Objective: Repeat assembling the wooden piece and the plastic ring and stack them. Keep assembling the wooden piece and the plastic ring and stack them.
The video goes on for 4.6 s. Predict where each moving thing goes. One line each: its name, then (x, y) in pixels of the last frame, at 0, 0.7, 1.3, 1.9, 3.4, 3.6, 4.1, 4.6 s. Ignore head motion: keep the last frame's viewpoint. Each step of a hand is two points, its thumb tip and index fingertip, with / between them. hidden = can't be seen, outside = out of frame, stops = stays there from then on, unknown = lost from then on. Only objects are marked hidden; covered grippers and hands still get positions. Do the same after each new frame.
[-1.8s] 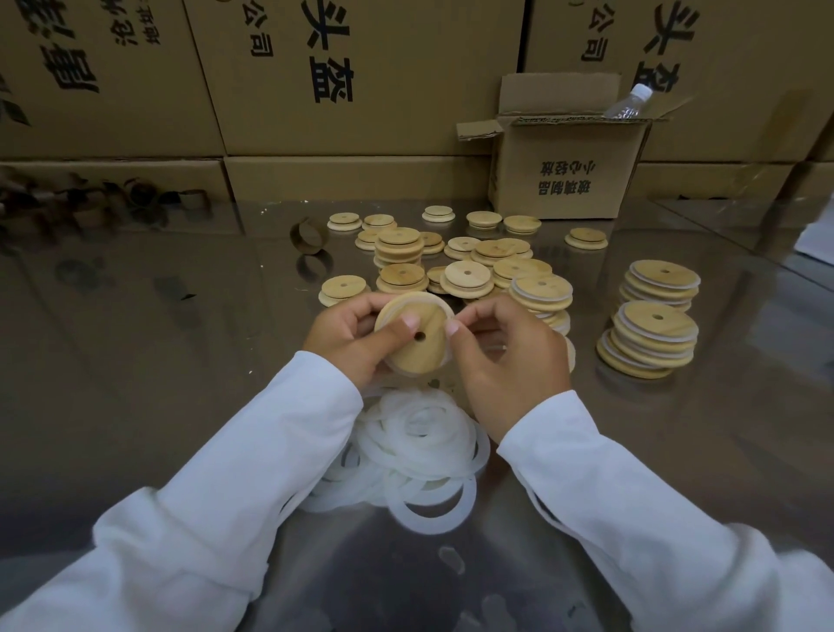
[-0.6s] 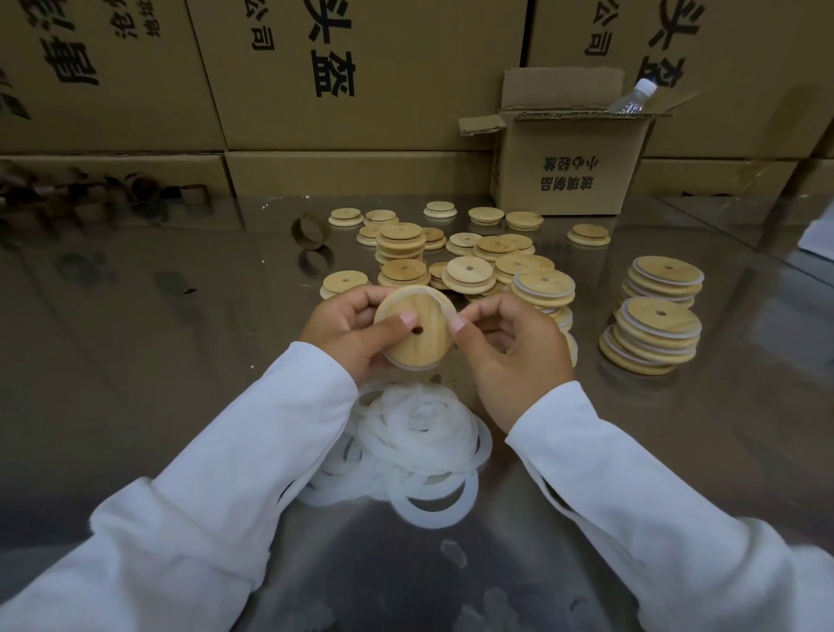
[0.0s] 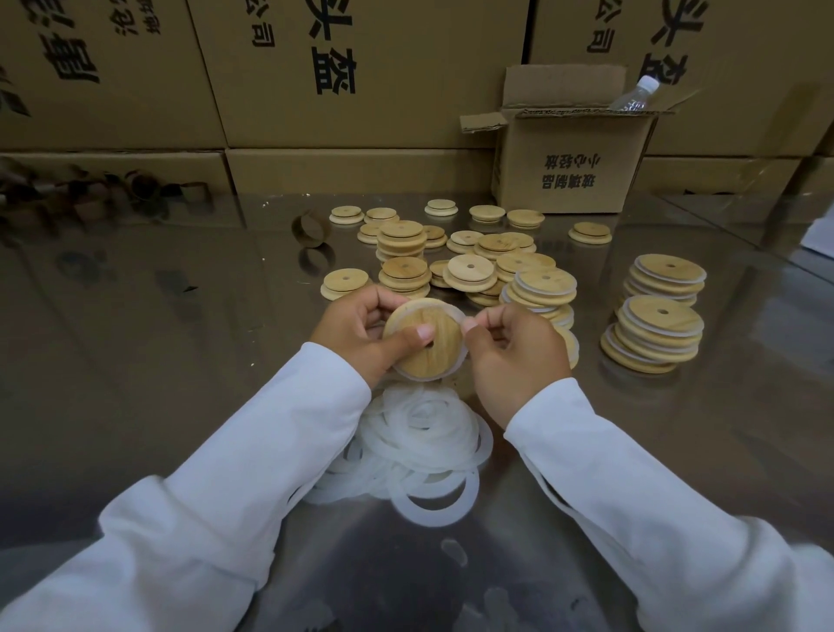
round wooden lid with hole: (425, 339) (418, 330) (412, 332) (411, 338) (542, 322) (550, 327) stops
translucent white plastic ring: (427, 340) (421, 331) (415, 333) (414, 339) (542, 326) (550, 330) stops
left hand: (429, 328)/(418, 308) (422, 318)/(412, 299) (418, 316)/(415, 297) (416, 327)/(420, 303) (367, 298)/(368, 281) (363, 295)/(364, 281) (344, 276)/(327, 256) (369, 284)/(339, 251)
right hand: (463, 313)/(466, 330) (459, 310)/(459, 322) (455, 315)/(452, 321) (450, 319)/(449, 327) (573, 306)/(577, 305) (572, 313)/(584, 317) (458, 331)/(446, 303) (456, 333)/(432, 303)

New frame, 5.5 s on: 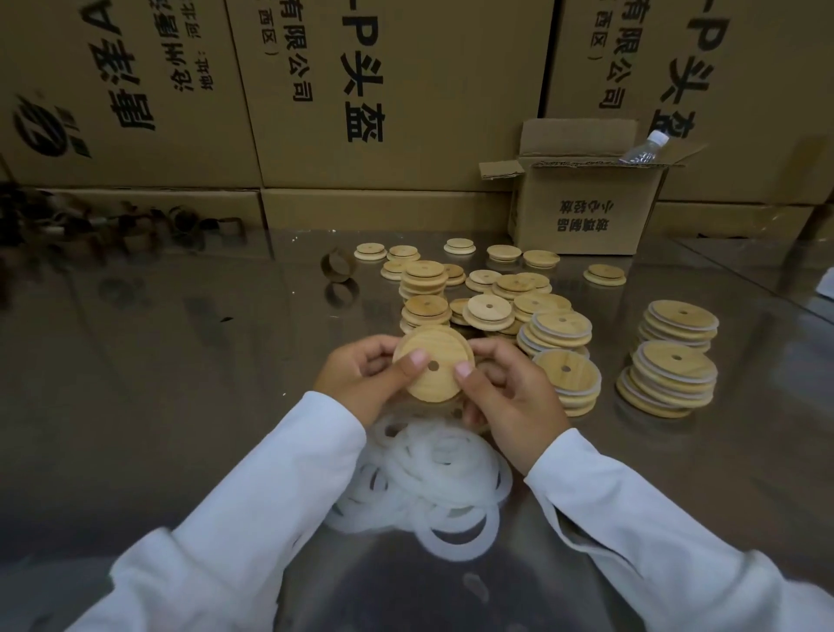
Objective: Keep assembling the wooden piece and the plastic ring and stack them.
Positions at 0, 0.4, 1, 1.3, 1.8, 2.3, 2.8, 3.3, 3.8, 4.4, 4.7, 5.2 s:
round wooden lid with hole: (433, 364) (409, 357) (389, 346) (421, 376) (440, 394) (442, 383) (442, 377) (435, 377) (433, 366) (441, 365) (437, 387) (436, 373)
translucent white plastic ring: hidden hidden (418, 408) (438, 378) (445, 386) (440, 377) (442, 374) (439, 370) (437, 362) (443, 358) (438, 385) (438, 373)
left hand: (425, 355)/(428, 350) (398, 340)/(404, 347) (376, 332)/(383, 333) (405, 353)/(416, 358) (435, 377)/(447, 373) (429, 361)/(451, 349) (430, 359)/(446, 345) (420, 352)/(438, 339) (418, 348)/(437, 333) (425, 354)/(435, 333) (435, 368)/(439, 354) (426, 356)/(433, 342)
right hand: (452, 361)/(451, 353) (428, 405)/(438, 416) (438, 394)/(440, 390) (461, 363)/(461, 359) (463, 365)/(466, 361) (458, 353)/(463, 360) (466, 348)/(468, 354) (467, 349)/(472, 355) (460, 345)/(464, 355) (471, 356)/(474, 358) (459, 360)/(459, 360) (467, 347)/(467, 350)

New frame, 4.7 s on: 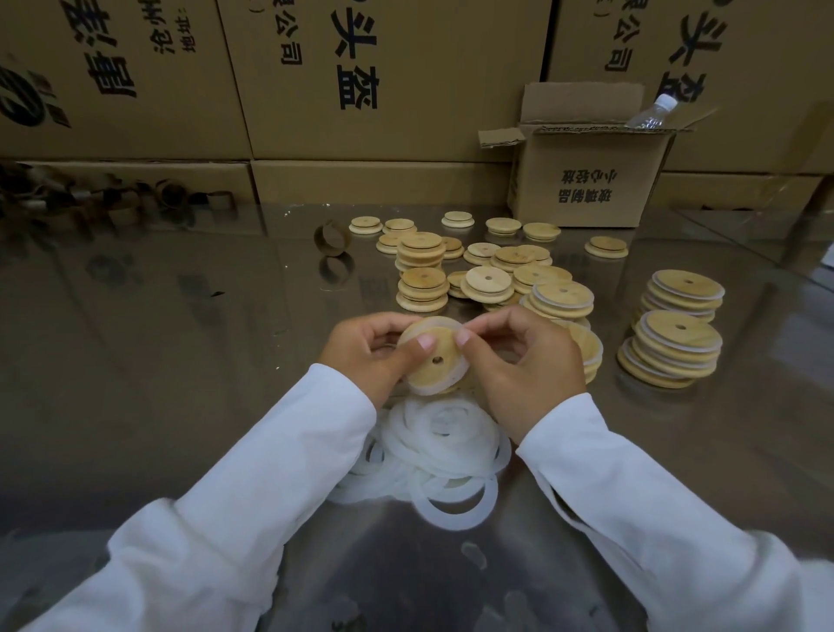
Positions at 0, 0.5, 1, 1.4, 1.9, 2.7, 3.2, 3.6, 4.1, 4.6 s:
round wooden lid with hole: (434, 356) (433, 340) (429, 335) (433, 356) (430, 349) (432, 355) (425, 349) (426, 359) (421, 353) (422, 360)
translucent white plastic ring: (435, 356) (436, 343) (432, 335) (435, 356) (433, 349) (436, 356) (426, 350) (430, 359) (422, 353) (424, 360)
left hand: (433, 338)/(437, 323) (423, 326)/(430, 311) (419, 324)/(422, 314) (434, 338)/(437, 324) (427, 330)/(430, 321) (441, 343)/(442, 324) (426, 336)/(425, 317) (436, 347)/(437, 327) (428, 336)/(424, 319) (430, 343)/(436, 330)
right hand: (457, 329)/(457, 329) (466, 316)/(466, 319) (460, 321)/(469, 318) (460, 327)/(459, 333) (455, 324)/(463, 324) (465, 329)/(465, 335) (453, 327)/(458, 335) (467, 336)/(462, 346) (450, 333)/(454, 341) (461, 337)/(463, 347)

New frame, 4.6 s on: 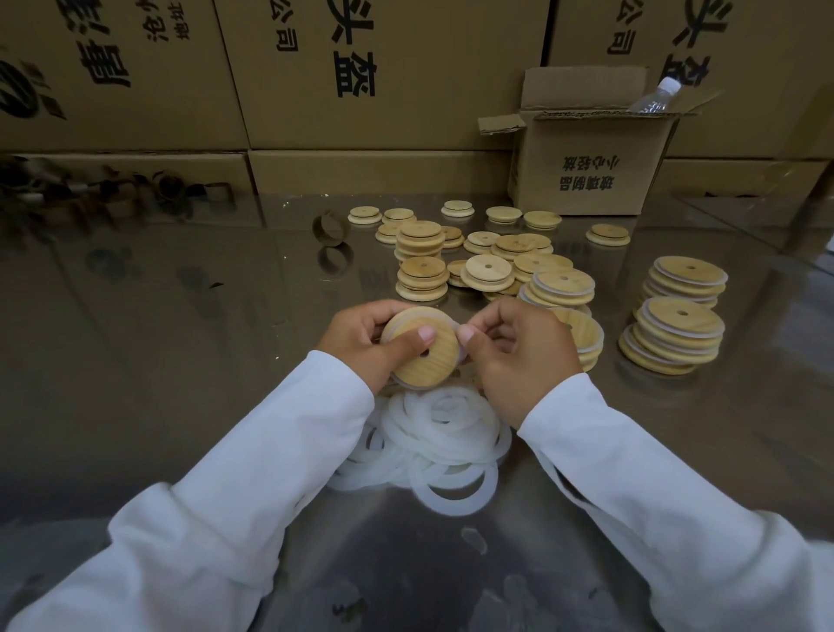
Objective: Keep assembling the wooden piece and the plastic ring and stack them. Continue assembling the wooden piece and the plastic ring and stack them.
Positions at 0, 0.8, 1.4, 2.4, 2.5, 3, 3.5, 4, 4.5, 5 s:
round wooden lid with hole: (421, 348) (417, 339) (419, 340) (419, 344) (426, 349) (572, 300) (585, 307) stops
translucent white plastic ring: (424, 348) (419, 338) (423, 341) (420, 346) (425, 352) (568, 304) (572, 313) stops
round wooden lid with hole: (422, 267) (422, 267) (422, 267) (422, 267) (422, 267) (422, 267) (422, 267) (426, 270) (415, 266) (442, 326)
left hand: (429, 331)/(435, 318) (426, 320)/(430, 306) (428, 321)/(432, 303) (426, 328)/(432, 314) (431, 333)/(440, 318) (418, 318)/(424, 299) (399, 299)/(405, 289) (440, 272)/(419, 251) (431, 287)/(404, 241) (455, 357)/(419, 276)
right hand: (460, 325)/(462, 334) (457, 327)/(456, 328) (458, 323)/(458, 325) (450, 316)/(455, 310) (439, 330)/(445, 320) (604, 289)/(614, 292) (572, 290)/(596, 277) (451, 329)/(453, 313) (455, 319)/(463, 303) (451, 317)/(445, 324)

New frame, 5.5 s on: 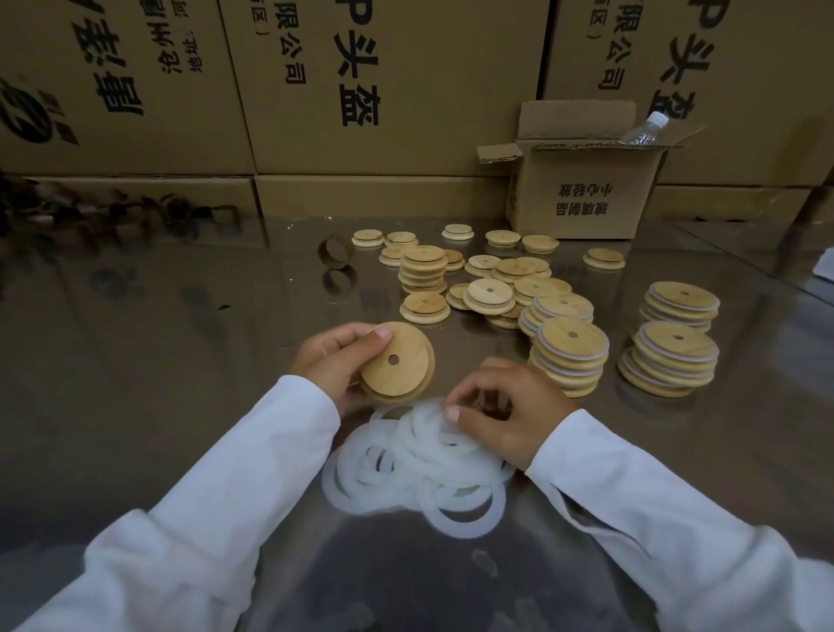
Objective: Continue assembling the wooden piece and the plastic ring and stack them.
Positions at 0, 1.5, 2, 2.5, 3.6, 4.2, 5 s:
round wooden lid with hole: (396, 361) (463, 360) (460, 356) (456, 346) (444, 363) (447, 356) (442, 354)
translucent white plastic ring: hidden (466, 356) (462, 351) (458, 344) (444, 362) stops
left hand: (389, 334)/(400, 343) (454, 332)/(466, 321) (451, 336)/(462, 324) (441, 323)/(456, 315) (445, 347)/(449, 332) (440, 342)/(441, 332) (444, 337)/(447, 319)
right hand: (442, 410)/(440, 410) (484, 329)/(485, 328) (487, 327)/(486, 326) (485, 323)/(486, 326) (470, 342)/(473, 350) (473, 339)/(478, 339) (473, 335)/(476, 342)

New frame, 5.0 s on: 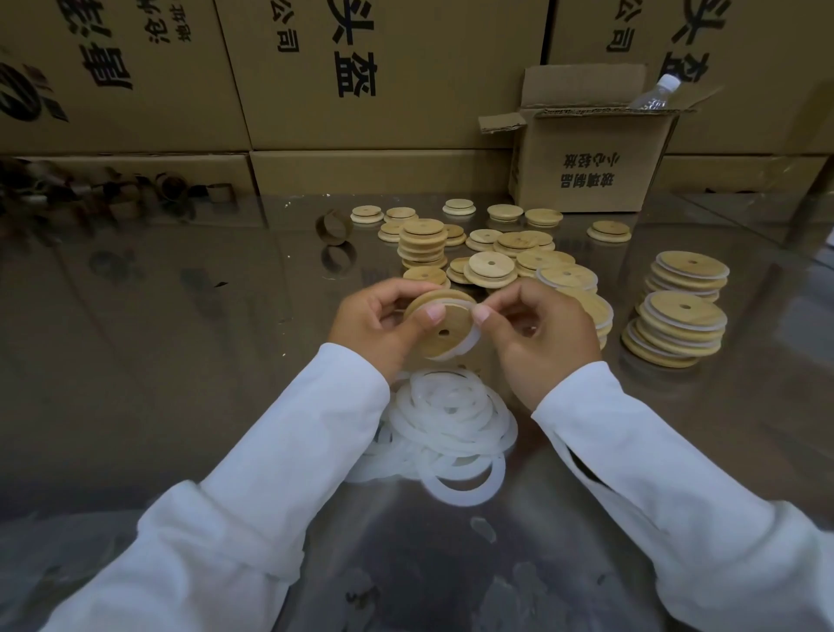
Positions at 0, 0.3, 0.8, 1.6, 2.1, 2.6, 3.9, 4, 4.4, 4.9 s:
left hand: (442, 307)/(446, 287) (440, 313)/(441, 302) (447, 317)/(453, 296) (445, 324)/(451, 312) (434, 314)/(442, 304) (435, 314)/(438, 307) (419, 297)/(428, 290) (419, 297)/(428, 291) (415, 298)/(427, 295) (416, 305)/(432, 304)
right hand: (472, 305)/(475, 311) (474, 306)/(476, 313) (477, 311)/(480, 323) (477, 316)/(477, 323) (475, 315)/(475, 320) (472, 317)/(472, 326) (463, 323)/(467, 334) stops

